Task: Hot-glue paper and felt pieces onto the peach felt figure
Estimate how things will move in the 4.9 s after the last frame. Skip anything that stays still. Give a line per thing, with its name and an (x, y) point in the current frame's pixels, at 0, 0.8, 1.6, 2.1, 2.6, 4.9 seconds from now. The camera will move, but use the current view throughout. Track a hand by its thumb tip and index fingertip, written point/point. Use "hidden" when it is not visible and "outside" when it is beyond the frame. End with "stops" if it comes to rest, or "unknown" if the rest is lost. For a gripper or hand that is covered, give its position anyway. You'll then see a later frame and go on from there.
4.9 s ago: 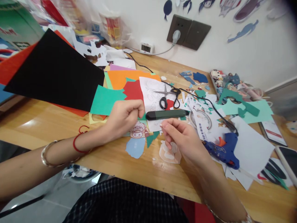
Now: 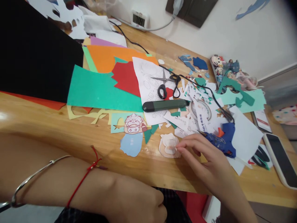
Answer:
left hand: outside/(148, 222) outside (173, 190)/(179, 182) stops
right hand: (181, 148)/(178, 151) (162, 144)/(164, 147) unknown

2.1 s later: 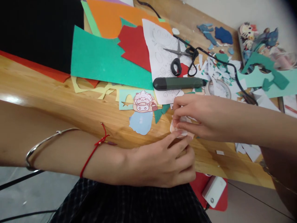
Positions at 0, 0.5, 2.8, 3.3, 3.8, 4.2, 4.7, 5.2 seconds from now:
blue hot glue gun: (258, 116) (258, 116) (258, 116) (238, 129) outside outside (291, 121) (275, 123)

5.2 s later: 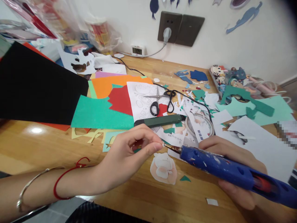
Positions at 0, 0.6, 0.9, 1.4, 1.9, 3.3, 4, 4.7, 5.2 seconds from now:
peach felt figure: (163, 168) (163, 168) (163, 168) (163, 168) (163, 168) (166, 162) stops
blue hot glue gun: (230, 172) (227, 172) (226, 174) (204, 161) (209, 155) stops
tiny pale cutout piece: (163, 144) (162, 144) (162, 146) (158, 152) (153, 158) (153, 162) (155, 164) (154, 164) (155, 162)
left hand: (160, 143)/(159, 149) (160, 143)/(158, 150) (158, 145)/(158, 151) (158, 150)/(155, 158) (154, 156)/(150, 164) (150, 160)/(148, 166) (151, 162)/(151, 168) (151, 162)/(151, 167) (152, 161)/(153, 164)
right hand: (212, 175)/(202, 161) (212, 176)/(202, 164) (211, 177)/(203, 166) (209, 159)/(199, 149) (170, 183)/(170, 156) (163, 174)/(168, 154) (163, 175)/(169, 154) (163, 175)/(169, 155) (163, 173)/(170, 152)

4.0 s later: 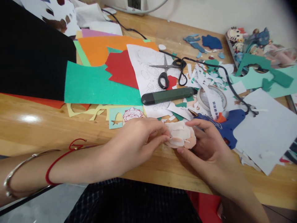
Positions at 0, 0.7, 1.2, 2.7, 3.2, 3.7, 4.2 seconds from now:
peach felt figure: (180, 135) (180, 136) (181, 134) (187, 131) (186, 134) (186, 134) (184, 138)
left hand: (165, 136)/(165, 141) (165, 135)/(165, 141) (167, 135)/(167, 138) (176, 133)/(167, 126) (177, 137)/(165, 128) (177, 135)/(166, 125) (172, 152)/(183, 144)
right hand: (180, 147)/(187, 126) (181, 146)/(187, 127) (180, 145)/(187, 124) (185, 145)/(194, 119) (186, 141)/(191, 121) (185, 143)/(191, 120) (194, 147)/(192, 138)

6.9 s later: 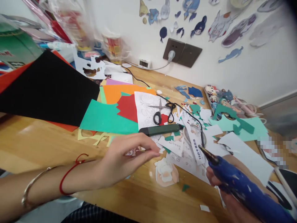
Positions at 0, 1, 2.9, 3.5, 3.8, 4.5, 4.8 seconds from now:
blue hot glue gun: (244, 188) hidden hidden (205, 157) stops
tiny pale cutout piece: (161, 152) hidden (162, 173) (182, 167) (188, 178) (189, 185) (180, 181)
left hand: (158, 154)/(160, 156) (151, 175)/(167, 173) (157, 172)/(164, 175) (181, 168)/(176, 173) (187, 180)/(185, 185) (169, 201)/(182, 201) (161, 197)/(170, 189)

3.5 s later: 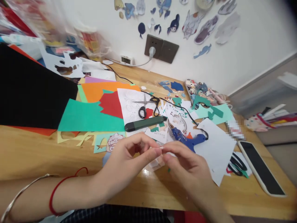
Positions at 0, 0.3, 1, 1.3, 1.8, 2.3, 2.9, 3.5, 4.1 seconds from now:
peach felt figure: (157, 163) (157, 163) (157, 163) (156, 158) (154, 157) (153, 155) (153, 155) (153, 155) (154, 157)
tiny pale cutout piece: (161, 149) (165, 155) (169, 163) (164, 164) (158, 160) (158, 160) (157, 159) (156, 160) hidden
left hand: (160, 149)/(156, 154) (163, 156)/(162, 161) (152, 178)/(163, 177) (148, 179)/(156, 171) (148, 175)/(154, 165) stops
right hand: (168, 153)/(163, 150) (163, 159)/(158, 157) (170, 162)/(170, 169) (167, 161)/(168, 169) (161, 159)/(165, 165) (161, 159)/(163, 164) (160, 158)/(161, 163) (159, 159)/(164, 165) (164, 168)/(157, 162)

